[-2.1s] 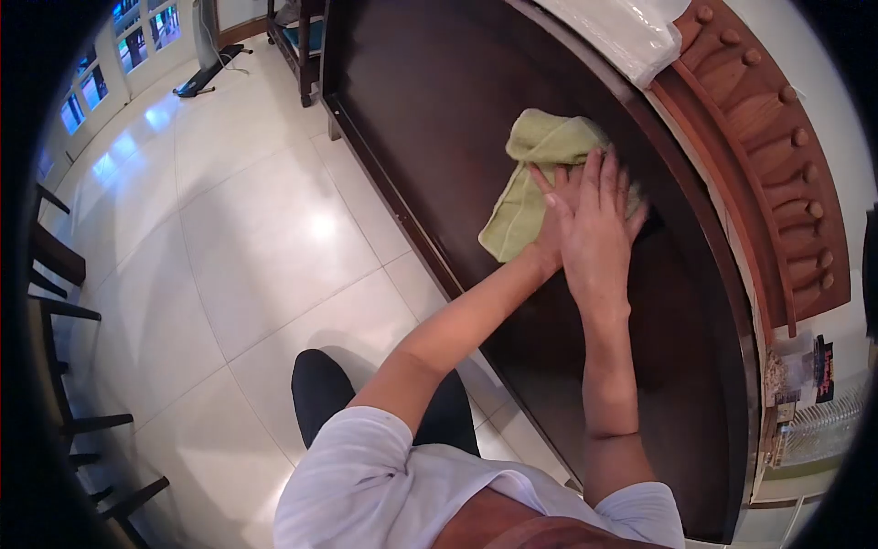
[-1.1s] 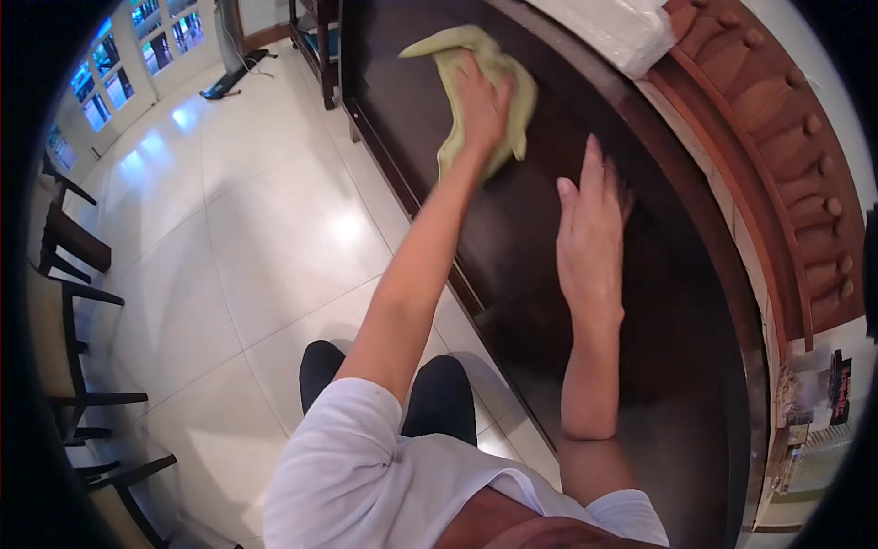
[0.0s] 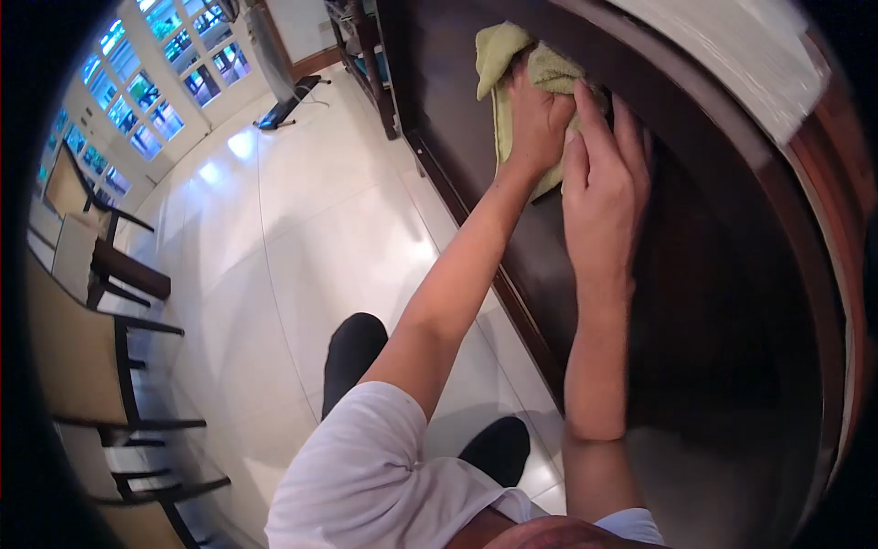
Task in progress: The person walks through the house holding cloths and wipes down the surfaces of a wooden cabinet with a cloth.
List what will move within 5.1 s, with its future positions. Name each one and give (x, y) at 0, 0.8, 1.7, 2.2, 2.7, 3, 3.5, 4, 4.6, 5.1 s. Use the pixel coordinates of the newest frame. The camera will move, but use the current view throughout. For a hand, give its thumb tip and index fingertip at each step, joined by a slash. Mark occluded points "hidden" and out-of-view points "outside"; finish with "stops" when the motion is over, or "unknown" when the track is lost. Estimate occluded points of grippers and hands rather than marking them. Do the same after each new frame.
light green cloth: (528, 89) (413, 15) (422, 10) outside outside outside outside (743, 266) (807, 445) (777, 531)
left hand: (571, 93)/(568, 62) (425, 5)/outside (459, 10)/outside outside outside outside (469, 8)/outside (712, 391)/(778, 329) (784, 484)/(824, 462) unknown
right hand: (578, 134)/(580, 90) (493, 41)/(481, 19) outside outside outside outside (455, 12)/outside unknown

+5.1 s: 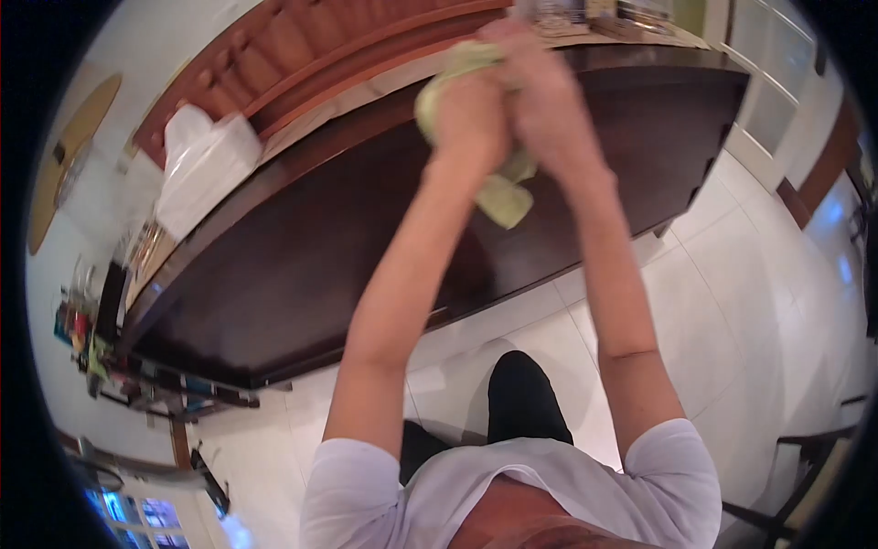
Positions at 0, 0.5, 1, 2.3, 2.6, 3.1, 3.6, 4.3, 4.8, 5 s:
light green cloth: (473, 110) (563, 78) (482, 181) (348, 374) (351, 363) (374, 388) (354, 342) (317, 262) (353, 254) (319, 272)
left hand: (493, 110)/(495, 92) (620, 77)/(615, 66) (490, 207)/(496, 174) (302, 376)/(314, 371) (313, 377)/(319, 370) (338, 371)/(341, 365) (328, 348)/(348, 328) (295, 299)/(264, 292) (285, 274)/(251, 295) (273, 289)/(250, 294)
right hand: (522, 80)/(497, 34) (635, 62)/(626, 53) (513, 183)/(503, 161) (388, 337)/(382, 312) (411, 330)/(409, 314) (394, 353)/(386, 357) (361, 325)/(362, 311) (347, 274)/(317, 259) (362, 273)/(358, 249) (320, 303)/(307, 283)

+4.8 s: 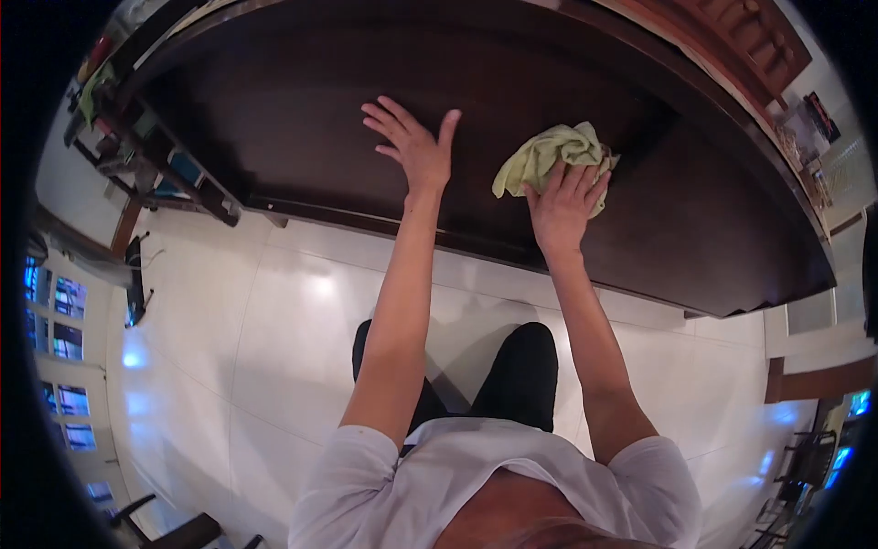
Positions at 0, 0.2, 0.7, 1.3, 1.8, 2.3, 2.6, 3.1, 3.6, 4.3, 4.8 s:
light green cloth: (556, 159) (485, 141) (512, 140) (425, 127) (230, 113) (206, 118) (234, 134) (206, 117) (377, 115) (558, 163) (533, 202)
left hand: (460, 114)/(382, 103) (436, 118)/(382, 101) (329, 94)/(302, 89) (254, 103)/(236, 99) (192, 116)/(191, 115) (173, 126)/(171, 123) (177, 130)/(180, 124) (175, 130)/(180, 124) (198, 117)/(191, 115) (380, 111)/(319, 97) (447, 164)/(404, 135)
right hand: (548, 183)/(566, 159) (457, 172)/(460, 141) (498, 164)/(494, 142) (431, 149)/(414, 130) (226, 137)/(208, 116) (200, 137)/(182, 127) (240, 151)/(226, 141) (202, 133)/(183, 119) (383, 133)/(364, 111) (556, 185)/(553, 157) (533, 222)/(530, 201)

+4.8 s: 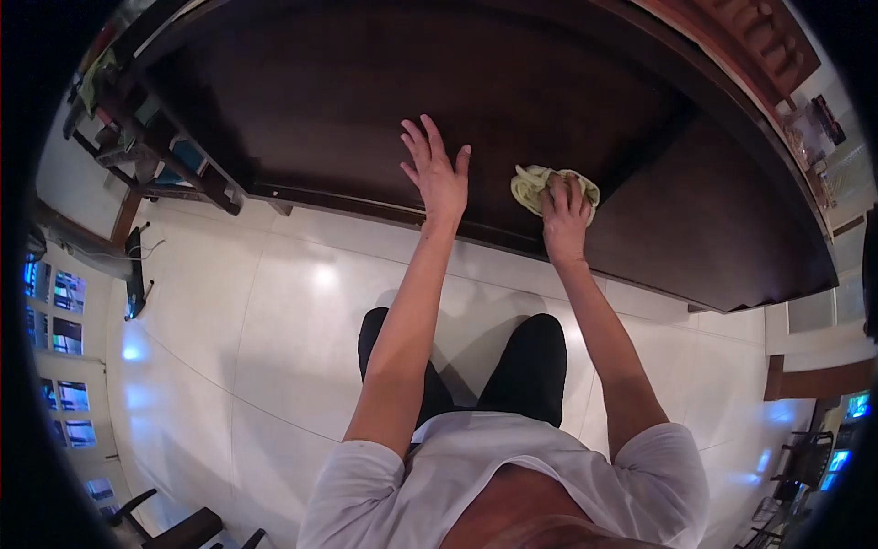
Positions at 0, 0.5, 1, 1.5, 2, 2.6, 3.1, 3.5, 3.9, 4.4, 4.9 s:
light green cloth: (551, 189) (543, 191) (543, 192) (535, 189) (513, 183) (545, 191) (457, 173) (425, 153) (375, 153) (334, 154) (253, 147)
left hand: (467, 148)/(425, 117) (501, 125)/(434, 93) (521, 139)/(457, 92) (432, 154)/(391, 147) (414, 149)/(373, 143) (413, 141)/(369, 131) (406, 147)/(373, 135) (436, 182)/(409, 163) (399, 138)/(356, 143) (363, 141)/(328, 135) (266, 130)/(244, 134)
right hand: (551, 210)/(548, 189) (552, 190)/(577, 190) (531, 193)/(553, 185) (524, 201)/(534, 177) (508, 190)/(520, 171) (520, 203)/(544, 176) (434, 175)/(437, 160) (433, 174)/(427, 146) (411, 169)/(389, 155) (328, 129)/(304, 129) (296, 127)/(268, 130)

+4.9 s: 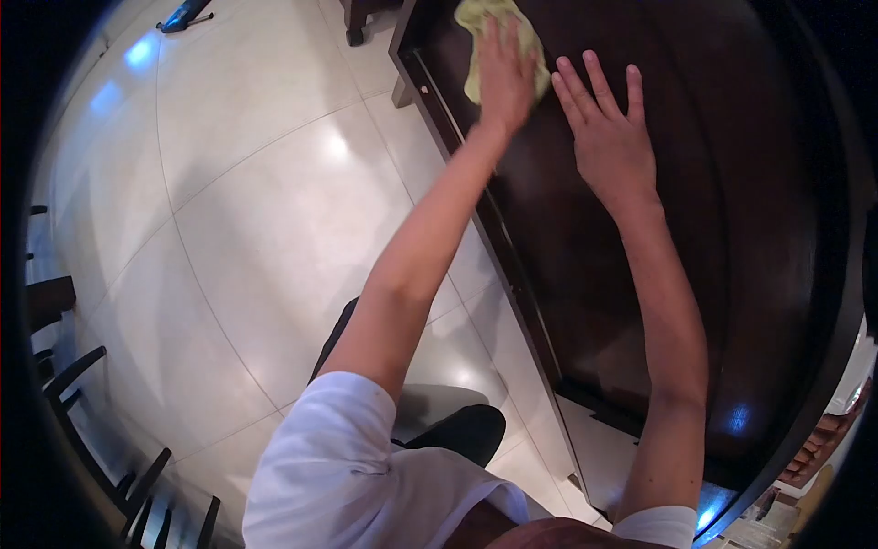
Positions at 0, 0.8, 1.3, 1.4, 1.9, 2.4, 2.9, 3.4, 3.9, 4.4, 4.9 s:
light green cloth: (501, 48) (461, 45) (539, 172) (540, 231) (500, 316) (570, 408) (544, 272) (567, 349) (574, 367) (559, 378) (560, 369)
left hand: (538, 57)/(513, 21) (486, 48)/(464, 24) (563, 198)/(553, 156) (554, 256)/(548, 218) (506, 319)/(499, 293) (588, 379)/(573, 333) (625, 355)/(628, 304) (557, 306)/(547, 263) (566, 312)/(547, 266) (566, 299)/(541, 266) (563, 293)/(542, 265)
right hand: (587, 124)/(561, 76) (589, 118)/(566, 72) (580, 128)/(564, 84) (566, 166)/(553, 123) (543, 397)/(552, 379) (581, 422)/(585, 410) (563, 321)/(572, 323) (579, 361)/(578, 352) (583, 376)/(584, 366) (544, 374)/(559, 369) (546, 363)/(552, 353)

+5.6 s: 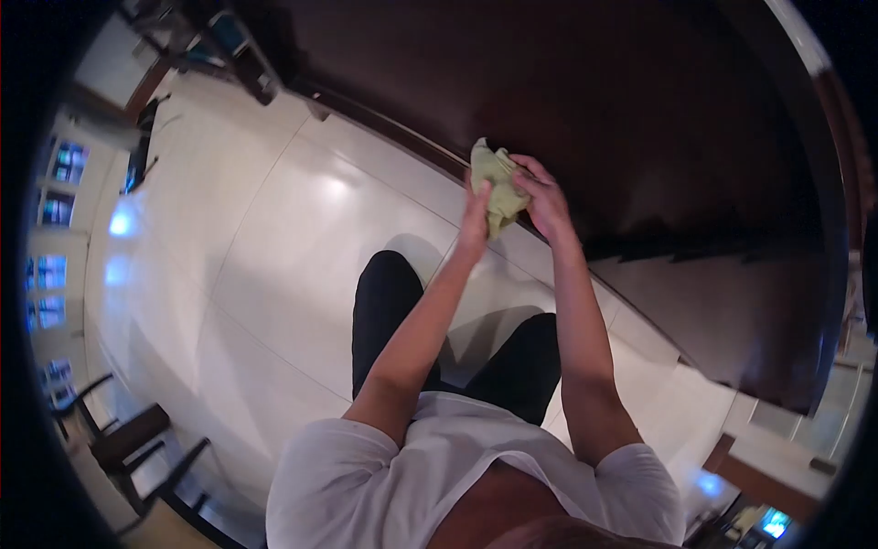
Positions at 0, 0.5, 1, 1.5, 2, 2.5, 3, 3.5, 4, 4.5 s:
light green cloth: (497, 184) (485, 160) (388, 106) (357, 87) (353, 84) (303, 75) (336, 108) (310, 100) (500, 196) (569, 248)
left hand: (481, 181)/(470, 168) (516, 168)/(501, 152) (409, 109)/(397, 97) (380, 85)/(368, 79) (372, 85)/(363, 81) (314, 74)/(309, 73) (342, 110)/(343, 105) (330, 101)/(318, 87) (518, 218)/(513, 195) (588, 268)/(575, 242)
right hand: (512, 175)/(509, 159) (496, 156)/(473, 136) (431, 109)/(409, 99) (374, 70)/(351, 68) (376, 68)/(350, 67) (378, 66)/(348, 66) (377, 69)/(351, 66) (375, 71)/(352, 70) (389, 109)/(359, 102) (582, 409)/(591, 393)

